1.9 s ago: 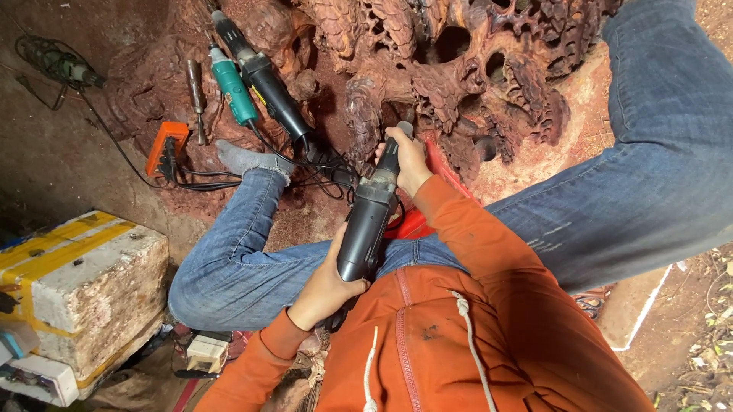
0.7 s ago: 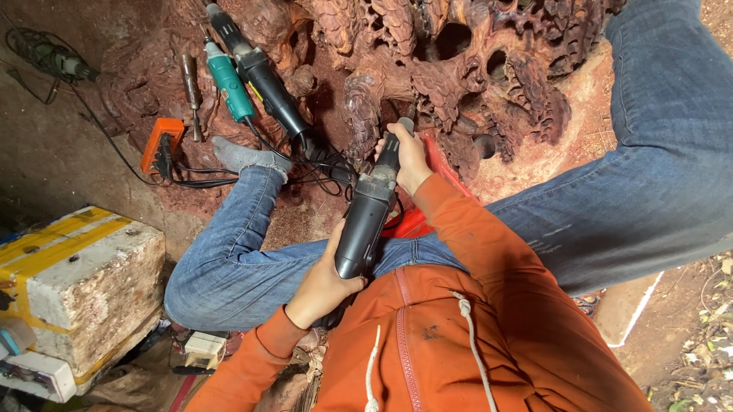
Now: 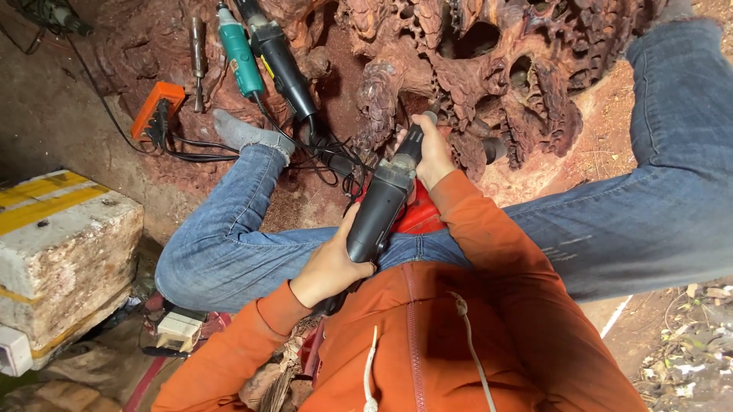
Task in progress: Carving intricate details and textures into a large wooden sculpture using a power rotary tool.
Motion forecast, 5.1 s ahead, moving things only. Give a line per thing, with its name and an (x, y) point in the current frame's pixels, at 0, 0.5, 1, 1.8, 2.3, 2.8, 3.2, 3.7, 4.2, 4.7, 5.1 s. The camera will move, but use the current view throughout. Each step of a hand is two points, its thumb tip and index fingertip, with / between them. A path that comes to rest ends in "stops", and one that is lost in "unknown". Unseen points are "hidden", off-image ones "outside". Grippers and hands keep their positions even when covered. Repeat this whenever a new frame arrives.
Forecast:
black rotary die grinder: (389, 191) (388, 188) (386, 186) (388, 188) (393, 192) (400, 193) (399, 194) (397, 204) (394, 207) (369, 232) (372, 236)
left hand: (377, 269)/(360, 204) (372, 265)/(357, 199) (368, 264)/(354, 199) (375, 265)/(358, 200) (385, 271)/(365, 208) (397, 267)/(374, 206) (398, 267)/(377, 203) (386, 277)/(369, 217) (389, 278)/(370, 219) (346, 315)/(333, 246) (345, 318)/(333, 250)
right hand: (413, 115)/(413, 124) (416, 116)/(412, 127) (417, 115)/(412, 127) (416, 116)/(411, 126) (417, 116)/(416, 126) (420, 112)/(419, 122) (418, 116)/(420, 125) (421, 131)/(421, 140) (416, 135)/(416, 145) (392, 157)/(394, 157) (403, 162)/(398, 165)

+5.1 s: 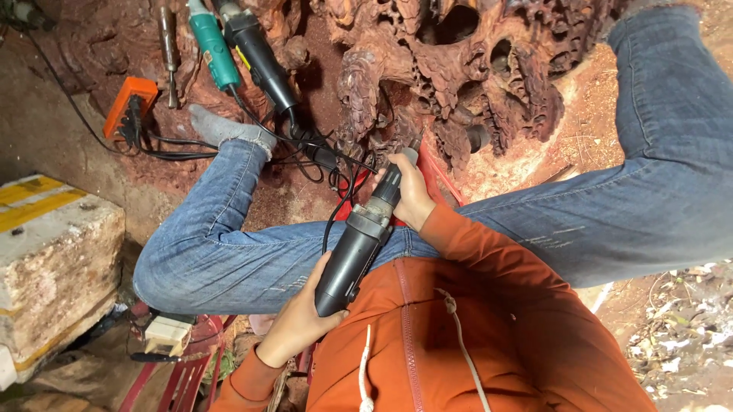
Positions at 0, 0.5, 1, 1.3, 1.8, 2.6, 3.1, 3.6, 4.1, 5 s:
black rotary die grinder: (365, 233) (374, 229) (363, 223) (361, 213) (376, 134) (409, 69) (438, 14) (439, 22) (438, 20) (427, 26)
left hand: (341, 318)/(326, 250) (343, 310)/(335, 244) (342, 307)/(323, 247) (337, 297)/(319, 237) (335, 231)/(327, 149) (352, 141)/(365, 47) (425, 40)/outside (397, 69)/outside (396, 66)/outside (364, 82)/outside
right hand: (393, 156)/(389, 160) (409, 157)/(403, 162) (399, 142)/(393, 144) (398, 129)/(393, 131) (432, 50)/(423, 56) (470, 13)/(456, 22) (485, 1)/(468, 12) outside/(482, 1) outside outside

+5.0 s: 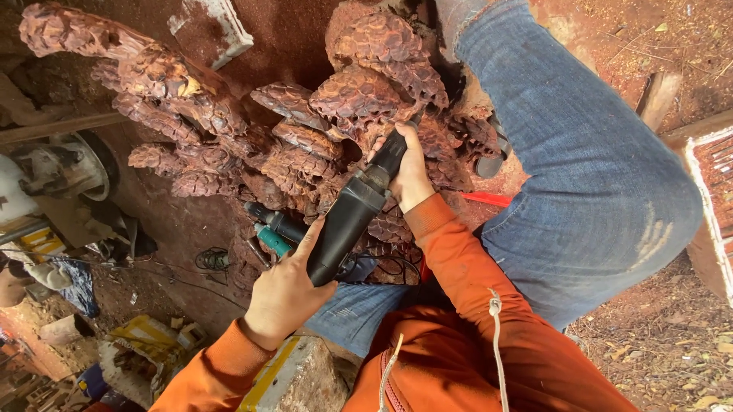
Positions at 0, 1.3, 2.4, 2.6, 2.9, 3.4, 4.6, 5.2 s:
left hand: (328, 285)/(316, 216) (327, 279)/(315, 206) (325, 272)/(316, 197) (333, 266)/(324, 196) (337, 276)/(319, 200) (337, 280)/(320, 207) (339, 279)/(318, 210) (344, 279)/(322, 206)

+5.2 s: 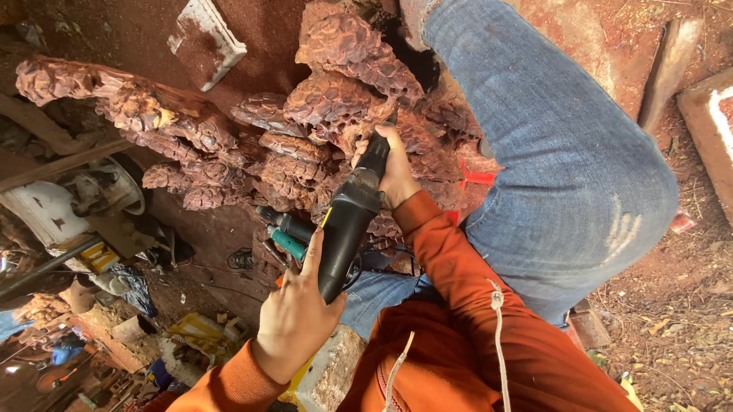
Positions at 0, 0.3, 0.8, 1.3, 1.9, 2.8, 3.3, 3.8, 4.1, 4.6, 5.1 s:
left hand: (340, 296)/(314, 227) (345, 297)/(315, 234) (341, 287)/(318, 215) (346, 296)/(318, 228) (344, 301)/(315, 236) (328, 296)/(308, 220) (329, 297)/(305, 222) (322, 302)/(302, 227) (320, 304)/(301, 229) (322, 318)/(299, 244) (317, 337)/(294, 264)
right hand: (380, 126)/(372, 135) (379, 128)/(374, 134) (384, 123)/(378, 130) (381, 127)/(376, 134) (380, 131)/(376, 135) (384, 132)/(376, 141) (381, 132)/(374, 139) (379, 135)/(375, 140) (378, 136)/(374, 139) (374, 142)/(369, 146) (376, 145)/(371, 148)

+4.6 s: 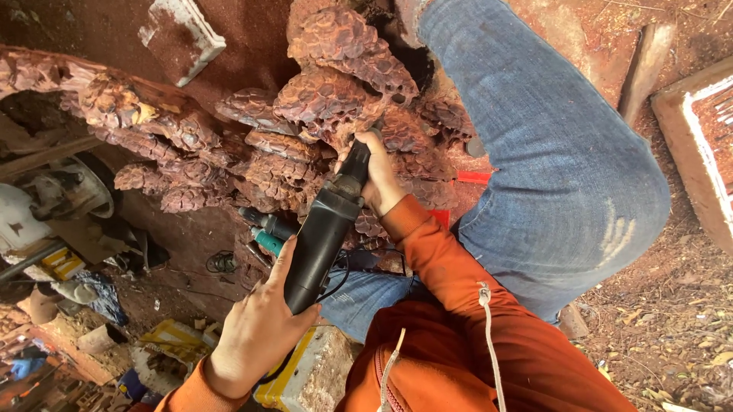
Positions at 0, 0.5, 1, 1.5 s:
left hand: (314, 321)/(286, 246) (309, 340)/(282, 266) (316, 316)/(291, 244) (296, 301)/(282, 223)

